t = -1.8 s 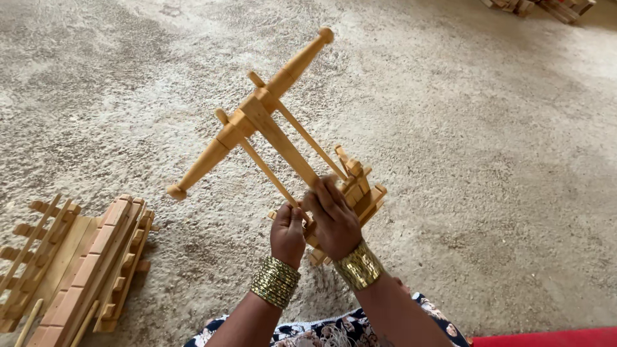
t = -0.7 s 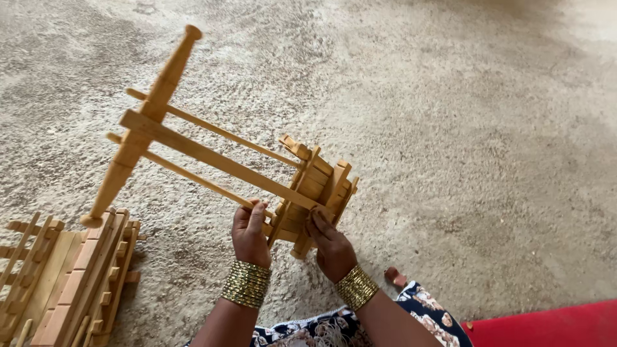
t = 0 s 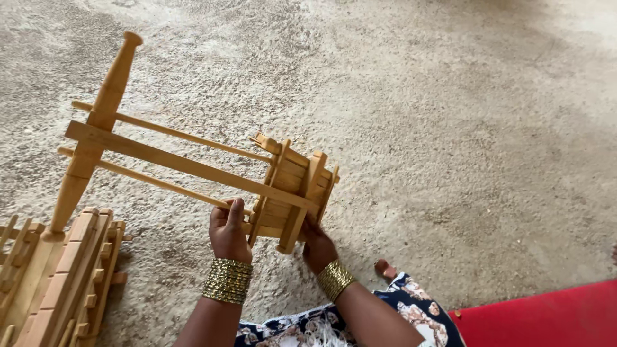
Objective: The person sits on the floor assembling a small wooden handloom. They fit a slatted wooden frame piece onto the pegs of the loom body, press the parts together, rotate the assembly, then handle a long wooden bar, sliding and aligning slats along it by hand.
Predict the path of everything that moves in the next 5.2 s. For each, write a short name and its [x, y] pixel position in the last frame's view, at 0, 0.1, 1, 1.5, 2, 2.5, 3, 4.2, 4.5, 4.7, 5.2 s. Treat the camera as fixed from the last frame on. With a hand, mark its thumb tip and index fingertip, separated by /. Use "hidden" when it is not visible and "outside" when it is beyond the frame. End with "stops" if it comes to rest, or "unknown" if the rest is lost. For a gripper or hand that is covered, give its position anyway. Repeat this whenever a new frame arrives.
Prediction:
wooden model cart with slatted sides and crossbar: [253, 187] [252, 186] [259, 198] [266, 202] [229, 215] [231, 213] [231, 217] [241, 220] [241, 222] [237, 219] [247, 208]
small reddish-brown piece of sandpaper: hidden hidden hidden hidden [356, 195] [313, 216] hidden hidden [350, 216] [303, 228] [278, 248]
left hand: [237, 201]/[235, 200] [235, 202]/[234, 200] [232, 201]/[234, 203] [240, 207]/[237, 189] [202, 215]/[192, 198] [209, 216]/[196, 193] [215, 213]/[208, 191] [239, 210]/[226, 197] [226, 213]/[226, 204] [216, 210]/[219, 204] [227, 207]/[231, 203]
right hand: [314, 242]/[301, 215] [313, 233]/[302, 211] [340, 205]/[337, 191] [351, 212]/[358, 205] [360, 205]/[357, 192] [310, 228]/[308, 224] [301, 236]/[297, 230] [313, 253]/[309, 252] [357, 224]/[345, 220] [318, 235]/[303, 235] [294, 250]/[275, 251]

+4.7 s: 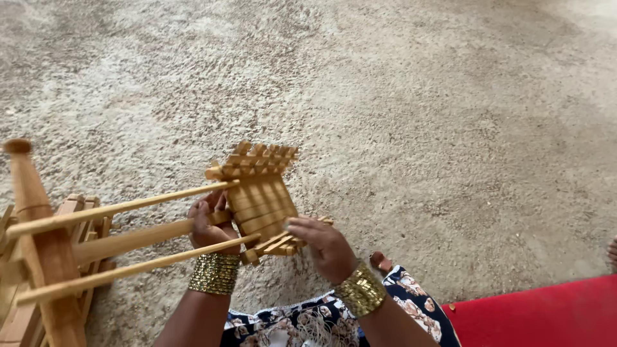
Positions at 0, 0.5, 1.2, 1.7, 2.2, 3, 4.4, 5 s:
wooden model cart with slatted sides and crossbar: [224, 214] [234, 202] [245, 206] [249, 209] [247, 208] [243, 207] [234, 209] [229, 209]
small reddish-brown piece of sandpaper: [292, 225] [264, 246] hidden hidden hidden hidden [268, 257] [283, 251]
left hand: [201, 204]/[204, 197] [212, 201]/[216, 197] [235, 208]/[239, 189] [244, 210]/[251, 191] [246, 210]/[252, 192] [240, 210]/[246, 192] [232, 212]/[240, 205] [225, 209]/[231, 194]
right hand: [307, 232]/[292, 232] [282, 248]/[262, 250] [259, 267]/[249, 263] [275, 243]/[263, 234] [284, 231]/[277, 225] [260, 251]/[251, 244] [276, 257]/[263, 262] [291, 257]/[277, 260]

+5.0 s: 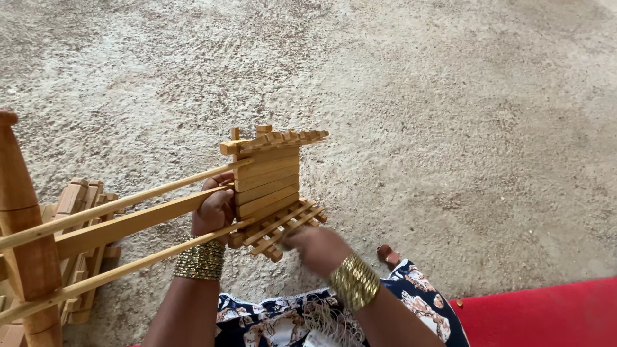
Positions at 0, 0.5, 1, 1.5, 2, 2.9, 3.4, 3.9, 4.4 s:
wooden model cart with slatted sides and crossbar: [231, 191] [232, 184] [262, 196] [259, 191] [243, 184] [274, 201] [371, 181] [406, 179] [398, 184]
small reddish-brown piece of sandpaper: [289, 238] [271, 208] hidden hidden hidden hidden hidden hidden hidden
left hand: [227, 191]/[234, 175] [231, 191]/[234, 174] [260, 195]/[264, 173] [256, 191]/[264, 171] [248, 191]/[250, 190] [274, 193]/[278, 177] [360, 180]/[372, 174] [372, 186]/[384, 185] [313, 189]/[330, 186]
right hand: [297, 244]/[282, 248] [278, 214]/[274, 206] [298, 181]/[294, 171] [298, 165]/[293, 167] [287, 186]/[281, 188] [353, 255]/[344, 239] [449, 243]/[448, 231] [443, 232]/[441, 215] [419, 226]/[416, 211]

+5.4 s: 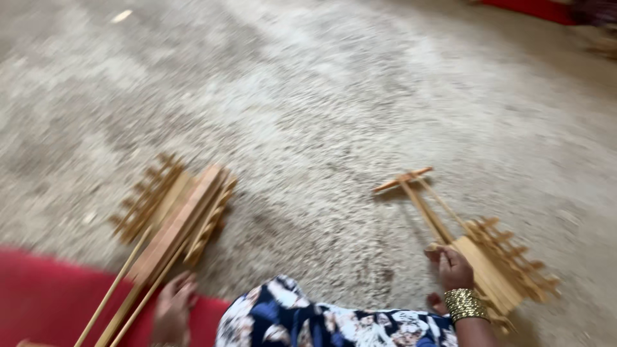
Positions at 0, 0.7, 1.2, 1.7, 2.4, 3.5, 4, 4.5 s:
long notched wooden bar: [176, 222] [178, 210] [174, 211] [325, 197] [384, 250] [365, 232] [374, 224] [403, 248]
small reddish-brown piece of sandpaper: [436, 254] [348, 267] [355, 274] [369, 232] [396, 229] [365, 243] [375, 228] [411, 227]
left hand: [185, 281]/[185, 270] [156, 252]/[144, 239] [162, 246]/[153, 247] [317, 231]/[323, 225] [371, 271]/[381, 279] [358, 253]/[366, 257] [361, 245]/[369, 249] [382, 271]/[388, 270]
right hand: [442, 254]/[437, 249] [355, 255]/[351, 247] [361, 259]/[355, 251] [381, 239]/[373, 231] [392, 242]/[386, 232] [357, 244]/[366, 235] [367, 234]/[375, 224] [404, 225]/[417, 217]

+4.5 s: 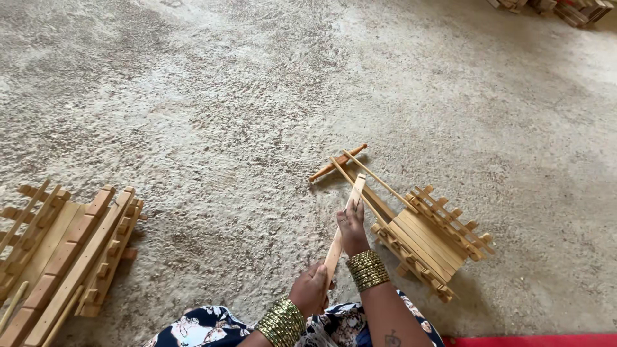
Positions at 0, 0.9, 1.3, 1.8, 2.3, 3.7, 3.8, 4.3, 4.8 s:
long notched wooden bar: [340, 236] [313, 223] [344, 242] [299, 211] [307, 216] [279, 198] [268, 198] [305, 219] [317, 223]
small reddish-brown piece of sandpaper: [346, 212] [313, 223] [354, 213] [296, 222] [302, 227] [277, 234] [273, 238] [301, 216] [318, 205]
left hand: [319, 268]/[327, 264] [299, 248]/[315, 258] [329, 271]/[337, 280] [289, 239]/[303, 238] [294, 239]/[310, 241] [269, 214]/[286, 218] [264, 219]/[276, 215] [289, 233]/[302, 232] [300, 238]/[313, 237]
right hand: [337, 212]/[351, 200] [310, 229]/[318, 206] [345, 213]/[364, 197] [296, 245]/[291, 224] [307, 237]/[299, 219] [289, 249]/[274, 236] [287, 252]/[272, 241] [305, 231]/[301, 217] [320, 218]/[313, 208]

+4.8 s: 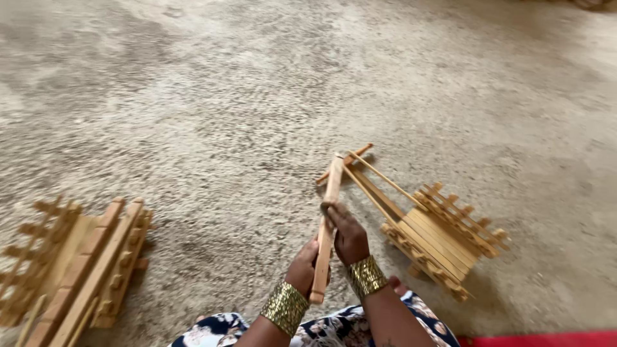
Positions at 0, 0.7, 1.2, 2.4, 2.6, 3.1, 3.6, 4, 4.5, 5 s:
long notched wooden bar: [327, 227] [314, 222] [276, 217] [313, 230] [301, 222] [307, 224] [295, 221] [324, 235] [284, 216] [288, 212]
small reddish-brown piece of sandpaper: [327, 208] [314, 212] [280, 236] [307, 215] [295, 222] [308, 214] [287, 228] [318, 209] [285, 228] [290, 221]
left hand: [310, 242]/[324, 240] [301, 237]/[317, 241] [277, 228]/[290, 229] [301, 239]/[315, 244] [290, 235]/[304, 237] [296, 234]/[308, 233] [283, 232]/[299, 233] [308, 241]/[320, 249] [276, 228]/[293, 231] [282, 225]/[292, 226]
right hand: [330, 220]/[323, 211] [309, 227]/[305, 222] [291, 251]/[283, 247] [310, 232]/[304, 226] [297, 239]/[290, 236] [314, 228]/[302, 224] [293, 246]/[286, 240] [315, 224]/[309, 219] [294, 243]/[285, 240] [300, 236]/[288, 231]

